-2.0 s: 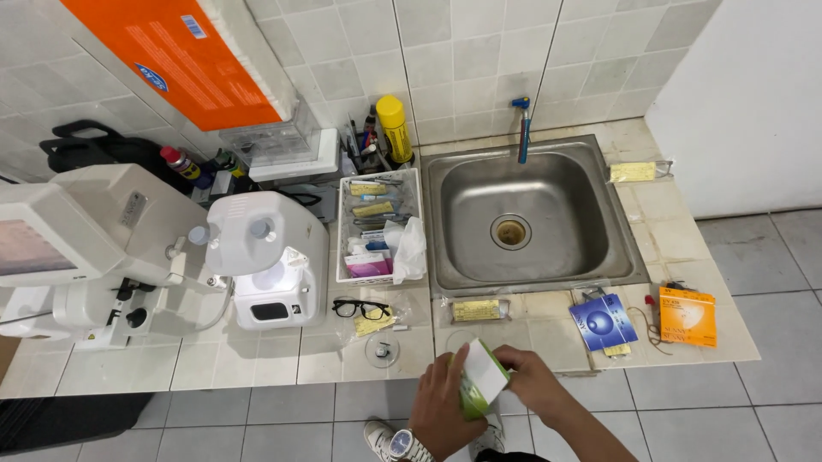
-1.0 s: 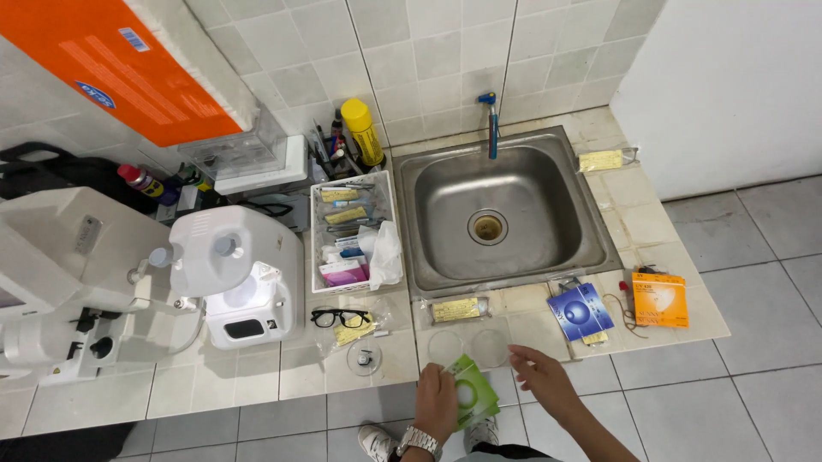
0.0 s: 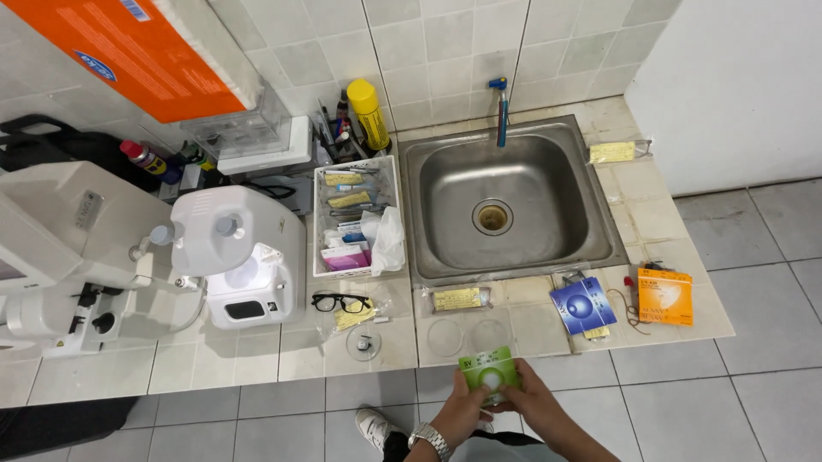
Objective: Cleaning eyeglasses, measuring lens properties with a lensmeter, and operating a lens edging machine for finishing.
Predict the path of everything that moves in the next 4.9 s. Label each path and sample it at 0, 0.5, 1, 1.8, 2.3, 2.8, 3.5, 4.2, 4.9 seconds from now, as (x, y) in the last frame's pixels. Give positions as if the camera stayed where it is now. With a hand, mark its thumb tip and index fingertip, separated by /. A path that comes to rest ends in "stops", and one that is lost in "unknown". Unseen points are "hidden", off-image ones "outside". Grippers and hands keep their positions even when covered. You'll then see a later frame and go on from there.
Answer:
green lens envelopes: (489, 375) (643, 279) stops
clear round lens: (444, 336) (444, 336) (446, 340) (446, 283) (458, 276) (450, 333) (444, 340) stops
clear round lens: (489, 336) (489, 336) (489, 340) (513, 275) (511, 265) (497, 330) (484, 336) stops
plastic bag with yellow label: (457, 299) (457, 299) (457, 299) (457, 299) (457, 299) (457, 299) (457, 299) (453, 331) (403, 420)
thin brown-framed eyeglasses: (466, 298) (466, 298) (466, 298) (466, 298) (466, 298) (466, 298) (466, 298) (459, 333) (412, 412)
left hand: (487, 382)/(480, 371) (448, 359)/(423, 321) (455, 362)/(434, 324) (470, 298)/(440, 258) (476, 299)/(449, 251) (463, 348)/(439, 314) (425, 309)/(430, 284) (452, 330)/(453, 336) (402, 385)/(410, 400)
right hand: (498, 386)/(492, 368) (666, 291)/(681, 283) (481, 363)/(494, 321) (497, 295)/(515, 244) (498, 293)/(522, 234) (485, 347)/(498, 304) (518, 359)/(521, 336) (464, 337)/(459, 344) (446, 378)/(457, 397)

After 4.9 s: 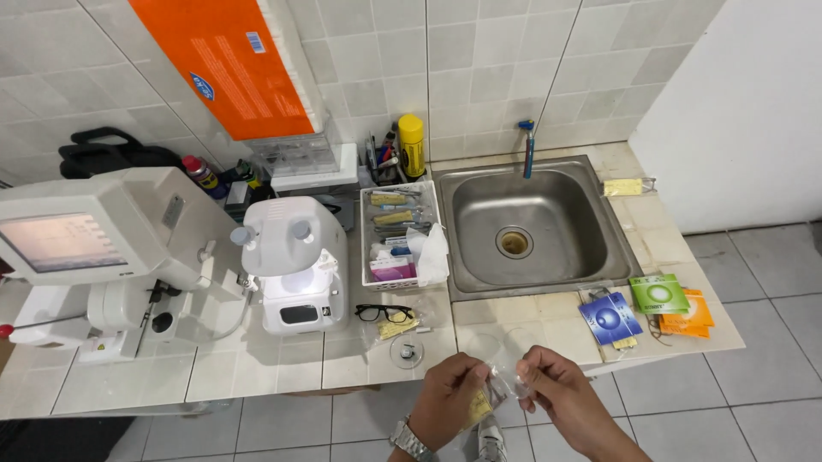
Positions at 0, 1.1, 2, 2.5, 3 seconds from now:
plastic bag with yellow label: (484, 399) outside (538, 370) (498, 322) (509, 315)
thin brown-framed eyeglasses: (489, 394) outside (550, 355) (600, 267) (589, 312)
left hand: (483, 366)/(487, 382) (469, 427)/(458, 451) (561, 377)/(532, 353) (484, 327)/(484, 323) (516, 317)/(491, 307)
right hand: (518, 363)/(527, 382) outside (564, 350)/(561, 352) (634, 247)/(631, 246) (616, 288)/(610, 288)

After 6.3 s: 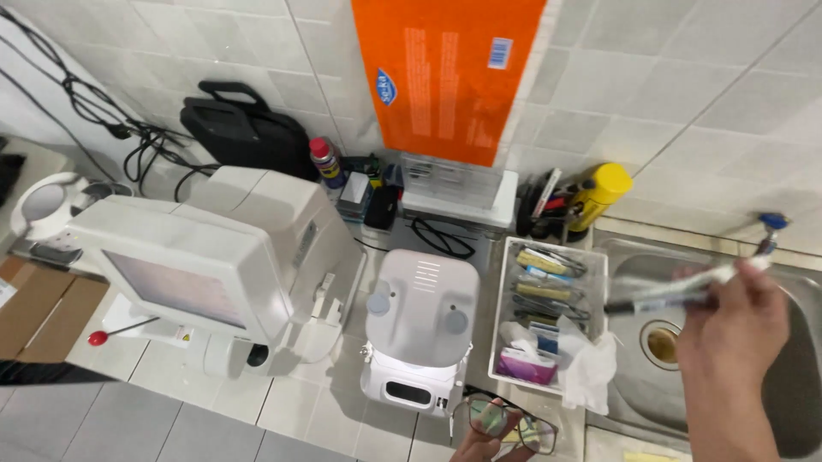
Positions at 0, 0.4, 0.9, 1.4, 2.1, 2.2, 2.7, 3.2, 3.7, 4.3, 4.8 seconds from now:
thin brown-framed eyeglasses: (510, 422) (565, 445) outside outside outside outside outside outside outside outside outside
white measuring ruler: (694, 281) outside outside outside outside outside outside outside outside outside outside
grey permanent marker: (668, 302) outside outside outside hidden hidden hidden outside outside outside outside
left hand: (495, 440)/(499, 406) outside/(562, 424) outside outside outside outside outside outside outside outside outside
right hand: (715, 276)/(740, 269) outside/(654, 448) outside outside outside outside unknown

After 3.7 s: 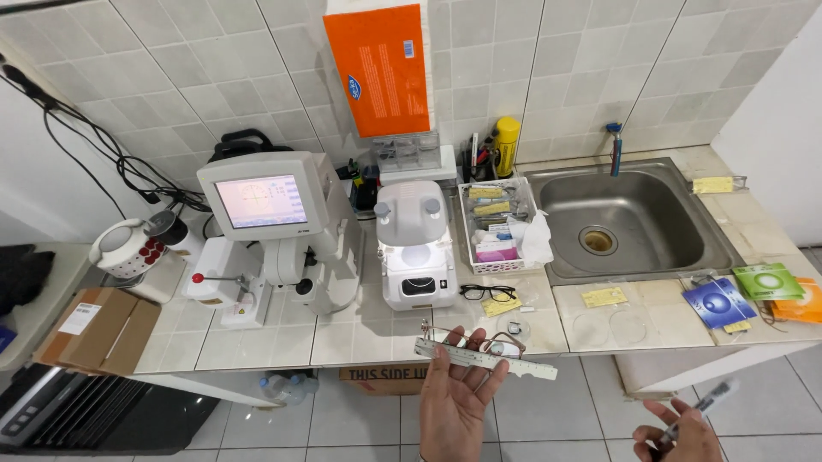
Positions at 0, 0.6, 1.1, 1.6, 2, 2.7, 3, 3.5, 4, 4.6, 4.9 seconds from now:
thin brown-framed eyeglasses: (473, 343) (488, 342) (474, 340) (473, 344) (470, 346) (470, 346) (469, 340) (549, 357) (601, 308) (596, 293) (596, 293)
white measuring ruler: (484, 359) (499, 361) (487, 360) (486, 364) (484, 367) (484, 364) (480, 358) (545, 379) (541, 364) (601, 340) (603, 311)
grey permanent marker: (696, 411) (611, 345) (526, 349) (516, 356) (533, 361) (558, 367) (586, 367) (611, 383) (577, 335) (635, 303) (652, 268)
left hand: (437, 349)/(459, 330) (451, 345)/(476, 329) (458, 349)/(477, 330) (457, 351)/(479, 340) (451, 355)/(474, 339) (444, 349)/(468, 332) (440, 345)/(463, 330) (515, 346)/(538, 350) (526, 343)/(547, 349) (621, 333)/(620, 344) (622, 308)/(623, 319)
right hand: (693, 413)/(672, 404) (585, 338)/(566, 321) (500, 351)/(485, 338) (492, 362)/(479, 344) (508, 361)/(492, 351) (531, 366)/(517, 349) (562, 360)/(544, 349) (587, 378)/(574, 359) (580, 339)/(569, 323) (618, 298)/(607, 293) (643, 270)/(626, 262)

